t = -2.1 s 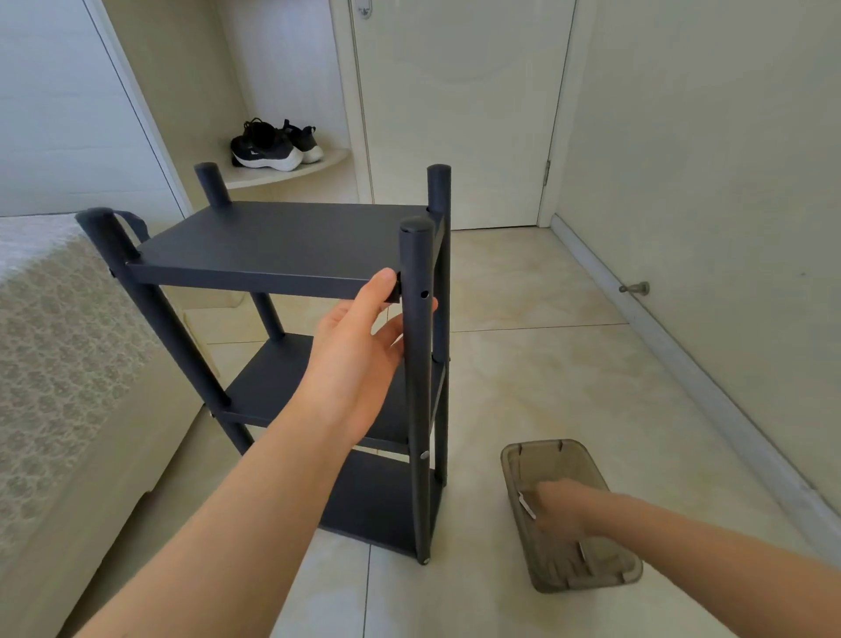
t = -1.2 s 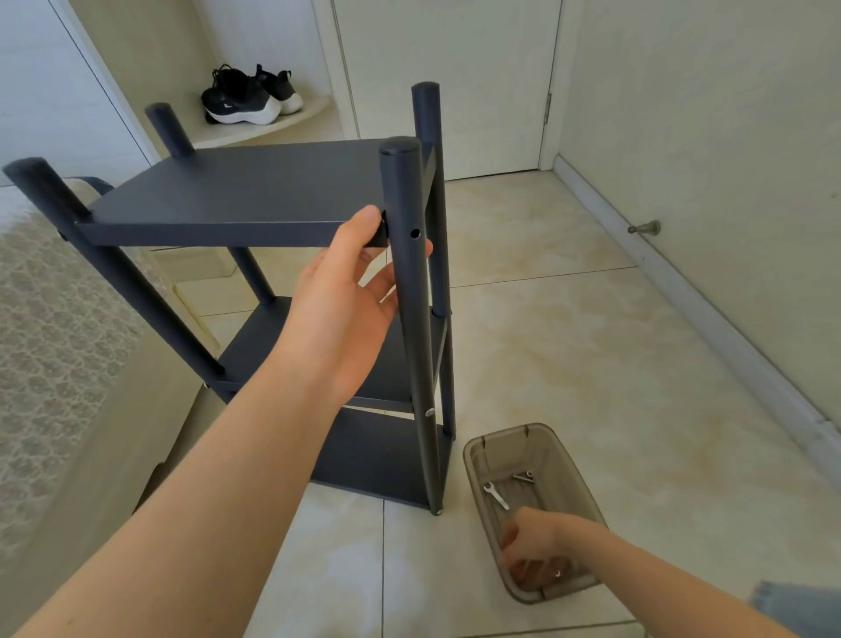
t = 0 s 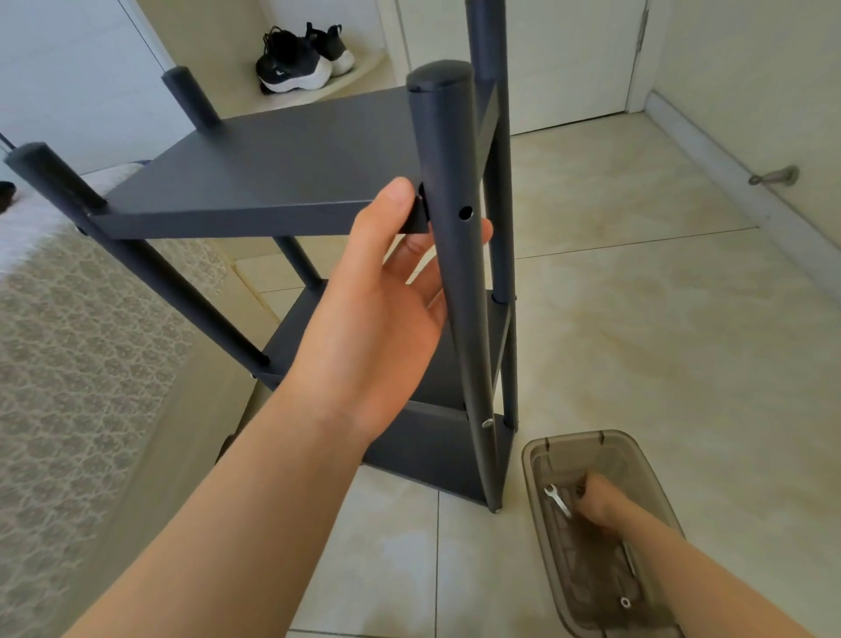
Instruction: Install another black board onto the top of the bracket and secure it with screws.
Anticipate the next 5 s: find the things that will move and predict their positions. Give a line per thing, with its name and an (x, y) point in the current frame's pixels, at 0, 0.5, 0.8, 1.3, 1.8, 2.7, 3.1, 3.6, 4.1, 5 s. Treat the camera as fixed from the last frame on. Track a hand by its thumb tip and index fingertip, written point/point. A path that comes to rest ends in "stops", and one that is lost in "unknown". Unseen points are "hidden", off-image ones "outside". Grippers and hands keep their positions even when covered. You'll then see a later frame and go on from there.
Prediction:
silver bolt: hidden hidden hidden hidden (511, 255) (493, 224) (485, 220) (479, 220) (465, 209) (459, 207)
left hand: (408, 187)/(444, 201) (403, 188)/(443, 204) (421, 192)/(450, 208) (416, 197)/(448, 210) (400, 186)/(439, 211) (410, 186)/(436, 218) (413, 187)/(440, 225) (409, 185)/(441, 225) (419, 192)/(446, 229) (418, 187)/(439, 225)
right hand: (570, 495)/(578, 502) (594, 502)/(586, 506) (594, 503)/(583, 497) (572, 424)/(566, 418) (516, 307)/(542, 294) (502, 271)/(521, 259) (487, 261)/(501, 247) (485, 255)/(493, 239) (459, 242)/(471, 225) (446, 234)/(476, 228)

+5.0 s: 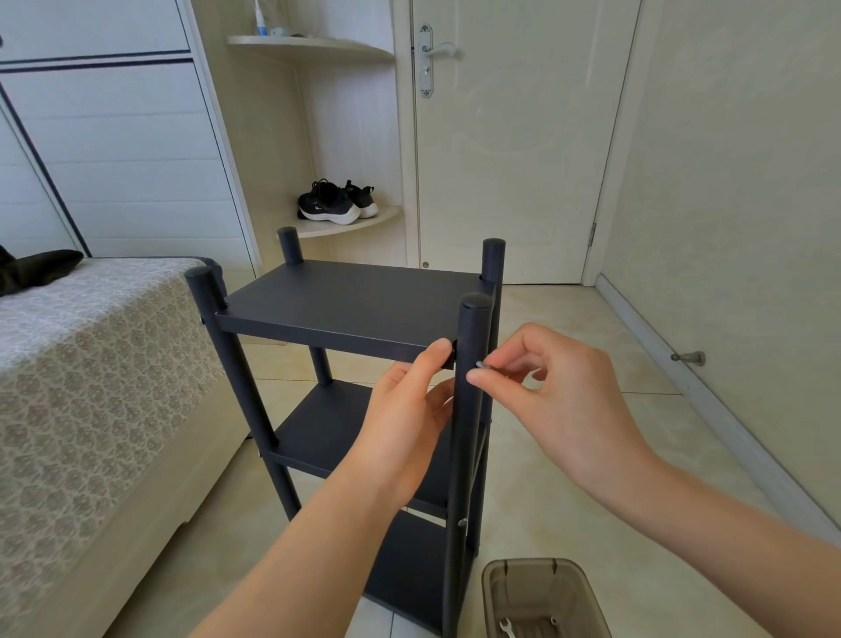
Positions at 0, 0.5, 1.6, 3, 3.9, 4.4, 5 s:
left hand: (451, 343)/(451, 361) (450, 341)/(453, 360) (445, 334)/(456, 359) (449, 330)/(464, 355) (459, 367)/(435, 338) (493, 363)/(464, 327) (482, 353)/(470, 325)
right hand: (466, 374)/(485, 375) (462, 377)/(484, 376) (475, 363)/(485, 374) (477, 353)/(488, 335) (472, 359)/(461, 312) (474, 367)/(462, 321) (460, 321)/(448, 337)

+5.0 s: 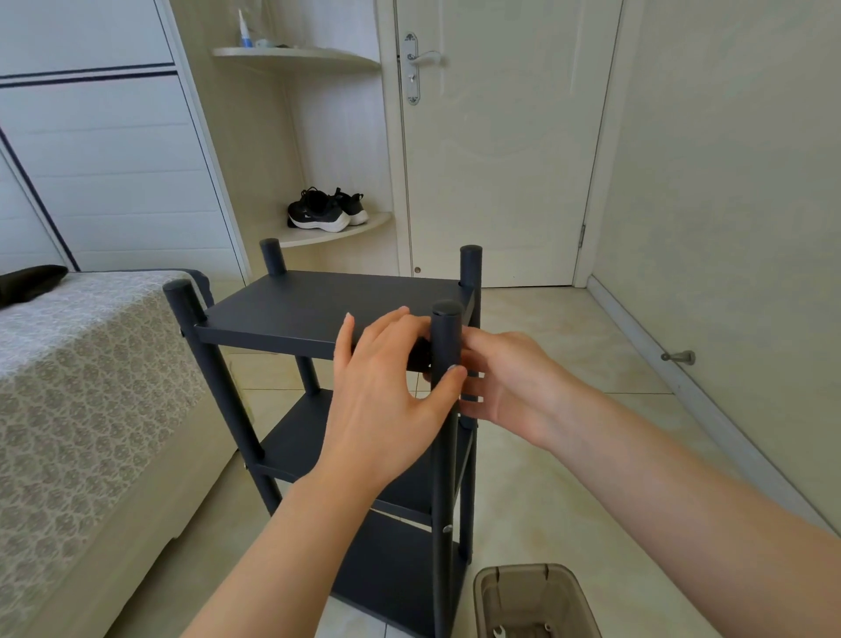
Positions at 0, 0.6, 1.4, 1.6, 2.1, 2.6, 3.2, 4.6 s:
black three-tier shelf rack: (355, 439) (355, 439) (355, 439) (355, 439) (355, 439) (355, 439) (355, 439) (377, 441)
left hand: (458, 363)/(447, 335) (458, 361)/(437, 306) (452, 351)/(430, 323) (450, 349)/(430, 327) (448, 353)/(428, 342) (448, 352)/(426, 348) (449, 354)/(427, 351) (470, 359)/(461, 344)
right hand: (438, 331)/(427, 347) (440, 336)/(423, 343) (507, 490)/(505, 490) (518, 543)/(518, 545) outside outside outside (472, 403)/(456, 413)

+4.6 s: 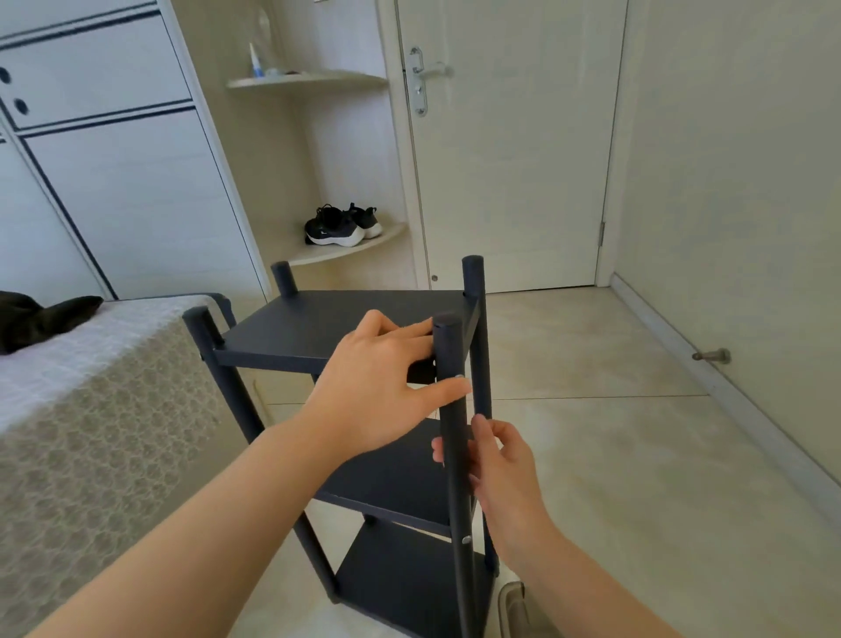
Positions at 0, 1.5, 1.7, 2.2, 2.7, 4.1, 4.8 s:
black three-tier shelf rack: (388, 454) (323, 451) (334, 479) (363, 517) (368, 533) (368, 529) (364, 526)
silver bolt: hidden hidden hidden (178, 579) (198, 611) (198, 621) (196, 629)
left hand: (467, 373)/(461, 356) (228, 299)/(231, 310) (182, 381)/(192, 390) (176, 578)/(195, 557) (210, 615)/(205, 586) (194, 615)/(207, 591) (192, 633)/(195, 571)
right hand: (477, 414)/(462, 424) (314, 325)/(321, 331) (279, 371)/(287, 374) (252, 516)/(271, 508) (236, 532)/(236, 533) (194, 483)/(213, 499) (188, 494)/(210, 508)

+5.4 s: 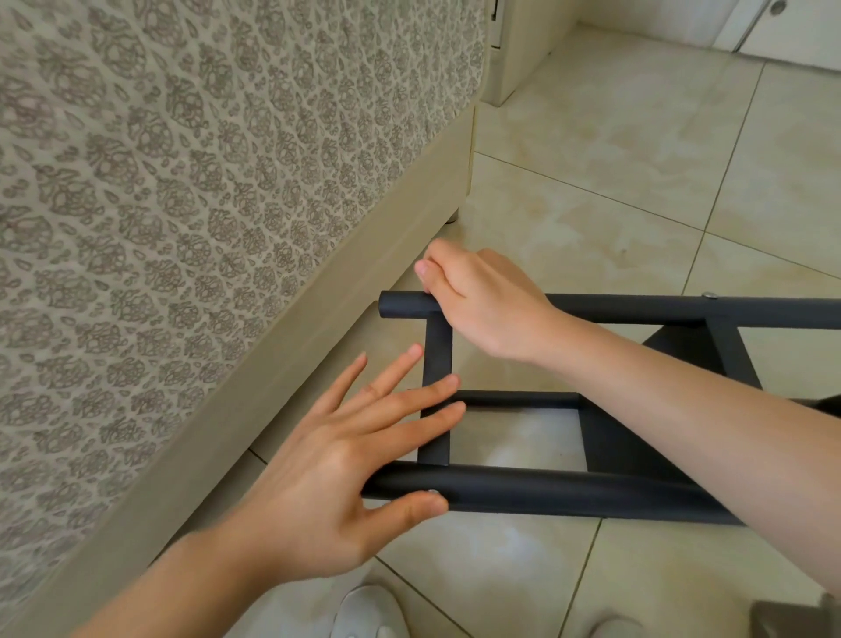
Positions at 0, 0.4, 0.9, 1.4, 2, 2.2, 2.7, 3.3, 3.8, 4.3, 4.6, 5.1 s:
black three-tier shelf rack: (650, 414) (657, 414) (662, 415) (675, 416) (670, 415) stops
right hand: (419, 256)/(441, 283) (422, 247)/(435, 276) (479, 367)/(470, 361) (444, 448)/(438, 452) (443, 452)/(434, 458) (437, 453)/(427, 459) (432, 454)/(423, 471) (442, 456)/(429, 471) (436, 456)/(425, 473) (436, 455)/(419, 469) (435, 456)/(424, 470) (439, 457)/(426, 472)

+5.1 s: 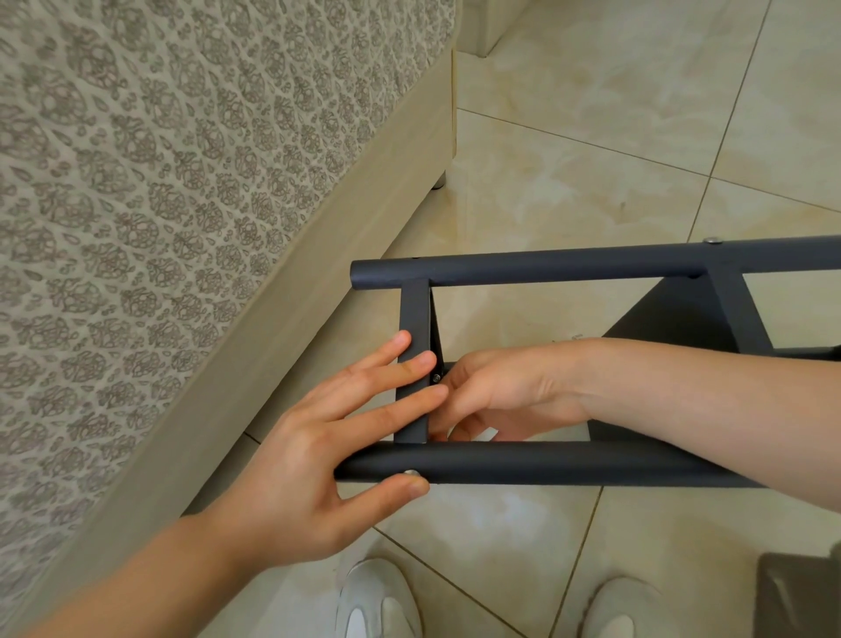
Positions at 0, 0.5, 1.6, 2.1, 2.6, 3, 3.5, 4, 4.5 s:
black three-tier shelf rack: (657, 375) (657, 373) (730, 431) (782, 435) outside outside hidden hidden hidden
silver bolt: (411, 474) (408, 467) hidden (429, 391) (513, 15) hidden hidden hidden hidden
left hand: (431, 458)/(437, 377) (427, 455)/(431, 374) (426, 414)/(429, 375) (440, 390)/(434, 343) outside unknown
right hand: (422, 434)/(411, 449) (429, 423)/(420, 440) (646, 433)/(591, 392) (684, 403)/(645, 371) outside/(837, 126) outside unknown

